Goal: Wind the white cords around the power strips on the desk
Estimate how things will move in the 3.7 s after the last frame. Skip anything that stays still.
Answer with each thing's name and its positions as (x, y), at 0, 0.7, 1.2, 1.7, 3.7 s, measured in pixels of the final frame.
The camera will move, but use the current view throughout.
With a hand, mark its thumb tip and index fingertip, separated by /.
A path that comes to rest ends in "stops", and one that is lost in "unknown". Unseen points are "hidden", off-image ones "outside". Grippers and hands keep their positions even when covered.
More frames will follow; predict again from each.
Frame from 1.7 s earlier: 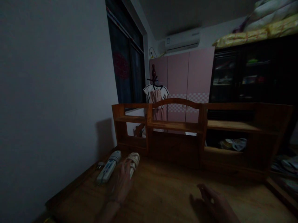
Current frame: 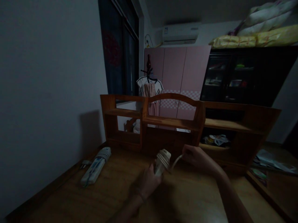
white power strip with white cord: (160, 166) (166, 175) (160, 162) (153, 161) (171, 184)
left hand: (161, 175)/(158, 163) (166, 186)/(163, 163) (161, 170)/(154, 154) (158, 169)/(151, 158) (167, 192)/(165, 172)
right hand: (184, 157)/(186, 158) (188, 162)/(189, 163) (202, 144)/(203, 147) (193, 161)/(194, 166) (184, 173)/(178, 164)

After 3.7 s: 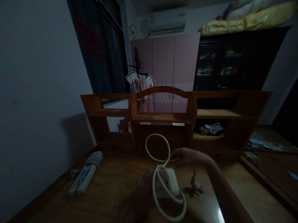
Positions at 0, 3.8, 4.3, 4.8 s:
white power strip with white cord: (165, 183) (154, 165) (159, 171) (153, 173)
left hand: (161, 191)/(158, 171) (155, 177)/(151, 161) (159, 181)/(156, 164) (160, 178)/(160, 174)
right hand: (177, 170)/(171, 160) (174, 169)/(176, 165) (173, 156)/(169, 156) (169, 156)/(169, 155)

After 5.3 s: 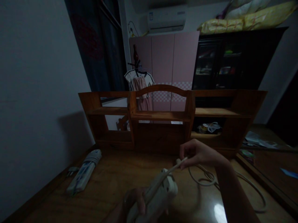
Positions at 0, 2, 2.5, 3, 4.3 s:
white power strip with white cord: (156, 198) (138, 177) (149, 180) (156, 186) (148, 182)
left hand: (149, 209)/(161, 195) (140, 172)/(150, 160) (152, 171)/(161, 177) (153, 192)/(165, 187) (148, 169)/(161, 178)
right hand: (181, 167)/(183, 163) (238, 153)/(237, 152) (213, 174)/(201, 158) (167, 163)/(164, 161) (151, 150)/(150, 154)

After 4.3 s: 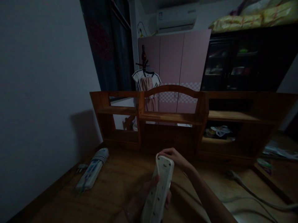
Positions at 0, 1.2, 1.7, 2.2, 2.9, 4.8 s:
white power strip with white cord: (158, 189) (150, 172) (144, 167) (161, 171) (159, 181) (166, 177)
left hand: (158, 174)/(171, 186) (152, 161)/(152, 163) (148, 157)/(145, 161) unknown
right hand: (161, 154)/(159, 158) (162, 158)/(161, 161) (168, 160)/(166, 165) (169, 164)/(169, 165) (165, 155)/(160, 158) (168, 166)/(167, 170)

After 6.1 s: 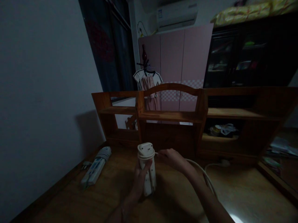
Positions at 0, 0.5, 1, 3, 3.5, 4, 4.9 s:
white power strip with white cord: (148, 168) (147, 169) (146, 170) (144, 163) (138, 153) (158, 157) (160, 182)
left hand: (150, 161)/(148, 156) (147, 157)/(153, 163) unknown
right hand: (159, 155)/(160, 159) (163, 152)/(165, 155) (162, 155)/(164, 158) (167, 161)/(164, 162) unknown

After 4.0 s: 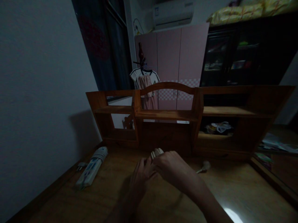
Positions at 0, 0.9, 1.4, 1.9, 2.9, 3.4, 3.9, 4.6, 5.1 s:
white power strip with white cord: (155, 156) (157, 181) (156, 174) (156, 172) (157, 175) (156, 175) (156, 178) (158, 182) (157, 182)
left hand: (153, 170)/(153, 160) (150, 177)/(158, 169) (151, 174)/(155, 160) unknown
right hand: (160, 165)/(159, 170) (164, 161)/(161, 162) (160, 158)/(159, 161) (160, 156)/(158, 159) (162, 160)/(164, 163) (163, 160)/(164, 163) (165, 162)/(165, 164) (166, 164)/(165, 167) (166, 164)/(165, 167)

